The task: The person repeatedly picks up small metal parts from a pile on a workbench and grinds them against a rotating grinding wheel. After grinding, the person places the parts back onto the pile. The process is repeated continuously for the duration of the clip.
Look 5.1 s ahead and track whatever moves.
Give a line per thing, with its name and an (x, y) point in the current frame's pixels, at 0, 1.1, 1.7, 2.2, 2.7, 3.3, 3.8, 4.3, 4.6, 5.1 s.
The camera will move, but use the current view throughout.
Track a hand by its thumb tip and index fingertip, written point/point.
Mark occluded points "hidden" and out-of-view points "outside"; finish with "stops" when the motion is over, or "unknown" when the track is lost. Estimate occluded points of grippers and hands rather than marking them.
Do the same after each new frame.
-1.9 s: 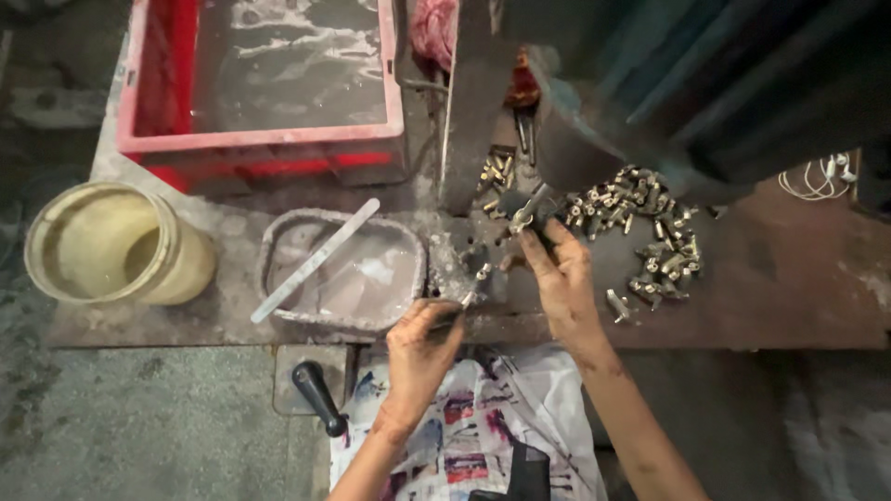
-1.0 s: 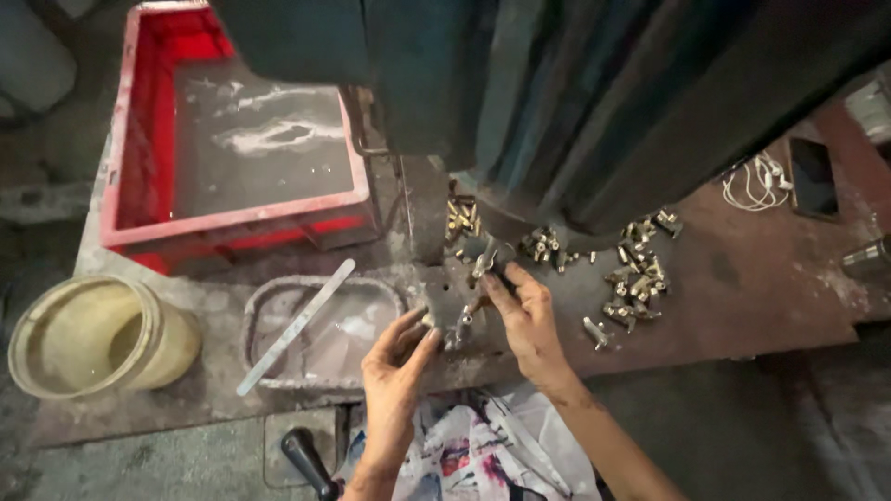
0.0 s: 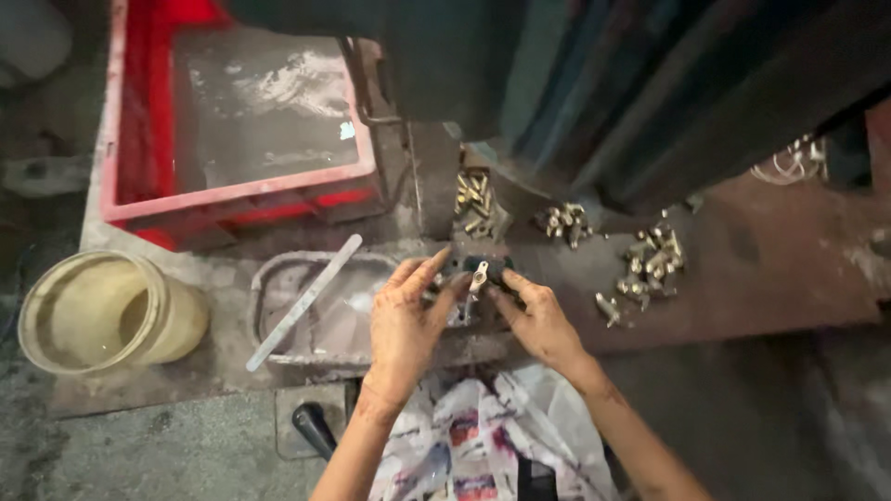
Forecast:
black holder block: (487, 274) (503, 263) (507, 244) (509, 235) (497, 231) (482, 243) (489, 235) (483, 236) (482, 242) (487, 245)
thin applicator stick: hidden hidden hidden (517, 325) (517, 325) hidden hidden (357, 341) (421, 343) (448, 326)
brass valve body: hidden (487, 254) (488, 246) (491, 239) (482, 229) (469, 244) (480, 247) (475, 251) stops
brass valve body: hidden hidden (546, 340) (483, 291) (460, 307) stops
left hand: (451, 295)/(443, 264) (476, 317)/(478, 289) (543, 325)/(547, 309) (483, 330)/(502, 293) (592, 256)/(593, 236) (500, 358)/(500, 327) (362, 357)/(367, 334) (366, 343)/(369, 335) (411, 358)/(411, 345) (445, 340)/(438, 326)
right hand: (491, 300)/(493, 276) (492, 271)/(483, 270) (500, 258)/(498, 244) (506, 256)/(490, 245) (490, 252)/(484, 237) (481, 260)/(480, 253) stops

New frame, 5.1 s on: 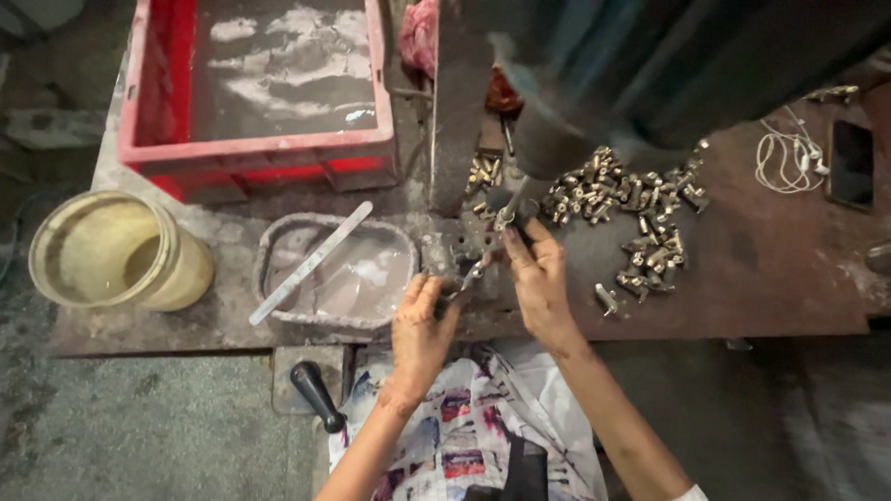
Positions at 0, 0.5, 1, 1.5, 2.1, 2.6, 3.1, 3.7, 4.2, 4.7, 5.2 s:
black holder block: (512, 209) (513, 211) (506, 217) (496, 249) (487, 267) (515, 226) (519, 201) (521, 207) (510, 204) (520, 201) (522, 203)
thin applicator stick: (462, 287) hidden hidden hidden hidden hidden hidden hidden hidden hidden (378, 300)
brass valve body: (504, 217) (502, 220) (497, 226) (490, 252) (473, 274) hidden hidden hidden hidden hidden hidden
brass valve body: (476, 270) (476, 270) (476, 270) (476, 270) (489, 244) (500, 222) (501, 206) (508, 214) (496, 212) (510, 207) (514, 212)
brass valve body: hidden hidden hidden hidden hidden hidden (617, 220) (517, 267) (468, 275) stops
left hand: (458, 300)/(453, 286) (452, 272)/(452, 247) (446, 283)/(431, 250) (453, 263)/(456, 238) (449, 276)/(448, 245) (497, 264)/(497, 245) (613, 225)/(612, 210) (508, 294)/(527, 268) (527, 292)/(535, 267) (374, 306)/(388, 285) (377, 309)/(383, 299)
right hand: (507, 228)/(498, 215) (509, 234)/(500, 219) (505, 237)/(495, 227) (499, 279)/(497, 265) (490, 282)/(487, 263) (508, 234)/(516, 224) (504, 225)/(517, 204) (515, 231)/(497, 212) (510, 228)/(497, 205) (513, 226)/(504, 206) (514, 228)/(504, 210)

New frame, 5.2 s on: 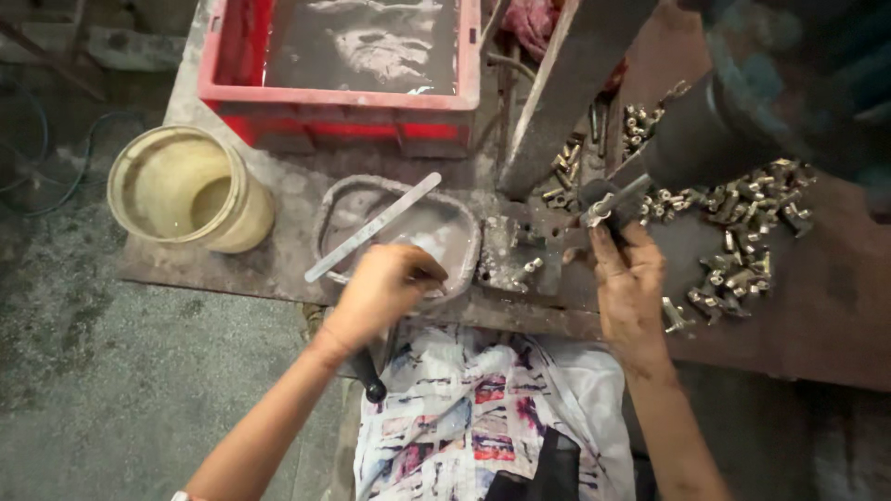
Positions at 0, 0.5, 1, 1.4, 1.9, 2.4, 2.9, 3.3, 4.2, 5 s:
black holder block: (608, 205) (598, 208) (591, 211) (597, 211) (589, 217) (558, 247) (553, 268) (585, 224) (593, 211) (590, 199)
thin applicator stick: (432, 280) (503, 295) hidden hidden hidden hidden hidden hidden hidden (561, 305)
brass valve body: hidden hidden (519, 243) (504, 264) (541, 230) hidden hidden hidden hidden hidden
brass valve body: (597, 213) (593, 216) (589, 221) (598, 216) (586, 220) (548, 248) (533, 275) hidden hidden hidden
brass valve body: (529, 269) (529, 269) (529, 269) (529, 269) (529, 269) (529, 269) (557, 240) (580, 217) (569, 211) (571, 203)
left hand: (430, 289)/(437, 279) (496, 308)/(496, 294) (516, 266)/(522, 241) (509, 283)/(500, 255) (539, 267)/(530, 219) (525, 263)/(534, 238) (497, 259)/(499, 227) (572, 241)/(581, 206) (588, 287)/(589, 280) (551, 279)/(567, 256)
right hand: (595, 231)/(587, 209) (588, 231)/(578, 219) (582, 233)/(571, 219) (584, 234)/(574, 218) (581, 239)/(571, 225) (553, 290)/(547, 276) (552, 290)/(552, 267) (572, 241)/(567, 224) (581, 229)/(570, 214) (594, 219)/(577, 203)

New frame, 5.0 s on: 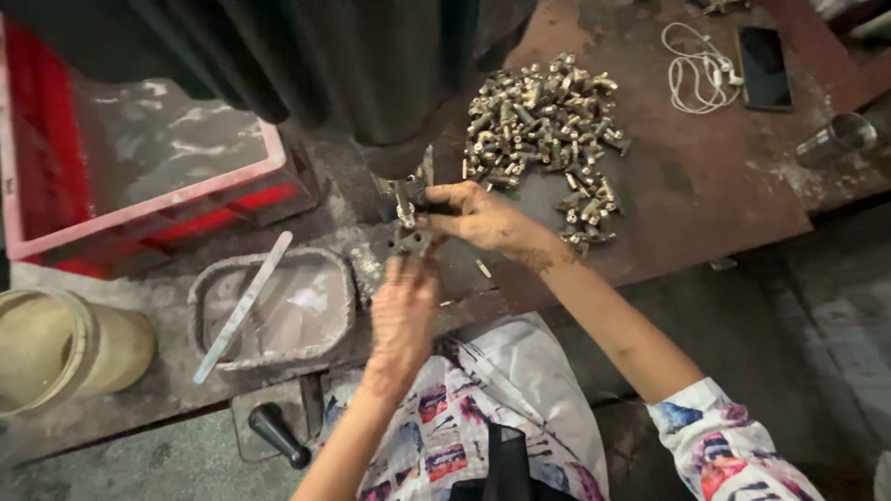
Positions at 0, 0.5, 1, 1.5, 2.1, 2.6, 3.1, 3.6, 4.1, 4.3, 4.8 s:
black holder block: (415, 200) (418, 209) (403, 208) (404, 206) (410, 206) (412, 211) (417, 206) (426, 284) (419, 265) (423, 225) (426, 220)
thin applicator stick: (451, 302) (387, 317) (319, 334) (373, 318) hidden hidden hidden hidden hidden hidden hidden
brass valve body: hidden hidden hidden hidden (376, 267) (368, 299) (327, 244) hidden hidden hidden hidden
brass valve body: (404, 210) (407, 212) (402, 219) (402, 216) (406, 217) (409, 221) (415, 214) (406, 274) (391, 277) hidden hidden
brass valve body: (414, 257) (396, 282) (396, 282) (396, 282) (396, 282) (396, 282) hidden hidden hidden (402, 227) (409, 215)
left hand: (432, 282)/(437, 255) (378, 352)/(389, 329) (321, 343)/(325, 331) (368, 334)/(363, 320) (378, 285)/(369, 264) (372, 316)/(359, 294) (342, 274)/(319, 235) (392, 306)/(398, 287) (369, 297)/(360, 264) (394, 256)/(380, 227) (472, 270)/(471, 256)
right hand: (425, 218)/(407, 209) (417, 232)/(411, 238) (408, 234)/(396, 226) (408, 230)/(396, 226) (410, 231)/(397, 226) (412, 231)/(399, 225) (425, 235)/(416, 222) (440, 312)/(435, 289) (427, 281)/(424, 255) (416, 253)/(408, 235) (410, 231)/(422, 228)

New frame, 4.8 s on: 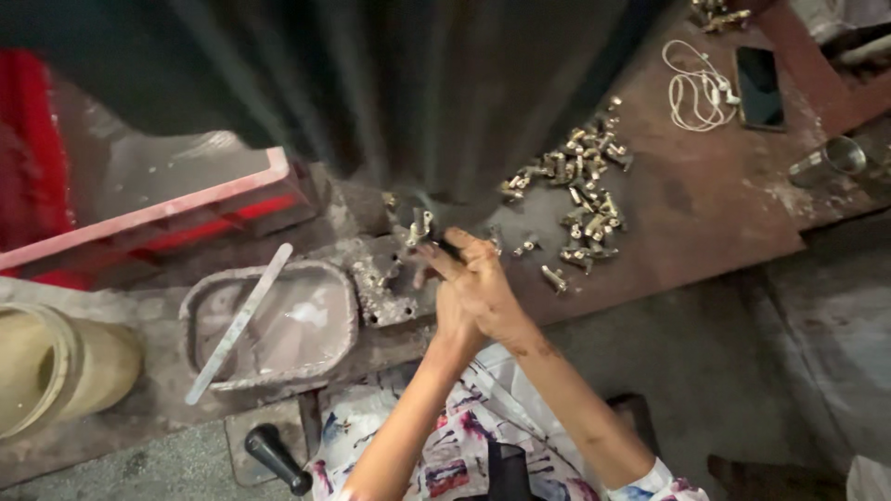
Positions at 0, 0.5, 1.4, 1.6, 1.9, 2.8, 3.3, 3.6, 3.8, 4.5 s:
black holder block: (436, 235) (441, 222) (433, 242) (441, 236) (431, 224) (418, 232) (420, 226) (417, 225) (422, 227) (433, 279)
brass valve body: (419, 230) (423, 230) (421, 242) (429, 239) (422, 237) (412, 245) (412, 238) (411, 237) (415, 238) (423, 277)
brass valve body: hidden (481, 319) (407, 298) stops
left hand: (479, 284)/(477, 269) (478, 331)/(472, 302) (501, 327)/(501, 303) (428, 375)/(430, 346) (303, 369)/(313, 349) (386, 349)/(379, 335) (395, 317)/(384, 299) (381, 298)/(373, 265) (379, 311)/(369, 287) (368, 302)/(378, 263)
right hand: (420, 247)/(432, 243) (444, 242)/(425, 233) (438, 256)/(432, 228) (442, 252)/(430, 240) (427, 254)/(420, 235) (423, 254)/(410, 242) (420, 249)/(409, 234) (419, 250)/(407, 245) (421, 250)/(409, 239) (435, 285)/(424, 273)

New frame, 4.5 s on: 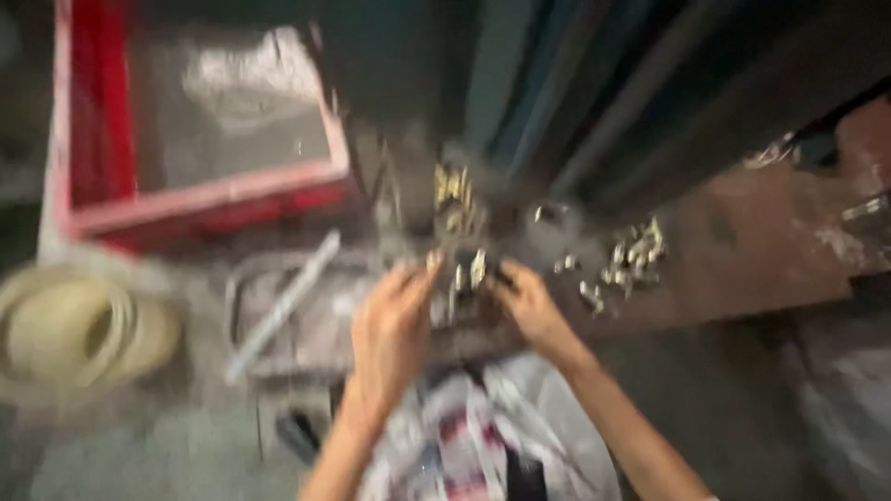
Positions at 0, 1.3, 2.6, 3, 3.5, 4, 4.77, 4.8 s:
black holder block: (486, 270) (493, 225) (506, 208) (493, 220) (501, 211) (495, 215) stops
thin applicator stick: hidden hidden (501, 306) (470, 309) (428, 312) (379, 316) hidden hidden
brass valve body: (457, 285) (479, 226) (496, 213) (482, 219) stops
brass valve body: hidden hidden (465, 251) (457, 276) stops
left hand: (435, 280)/(451, 243) (466, 280)/(468, 262) (465, 294)/(477, 268) (520, 321)/(523, 299) (361, 336)/(371, 315) (372, 322)/(376, 310) (438, 303)/(430, 290) (434, 299)/(427, 284)
right hand: (488, 276)/(478, 263) (485, 244)/(473, 235) (508, 231)/(487, 219) (493, 227)/(488, 211) (498, 236)/(487, 231) (489, 245)/(477, 240) (487, 236)/(475, 229) (489, 236)/(476, 229)

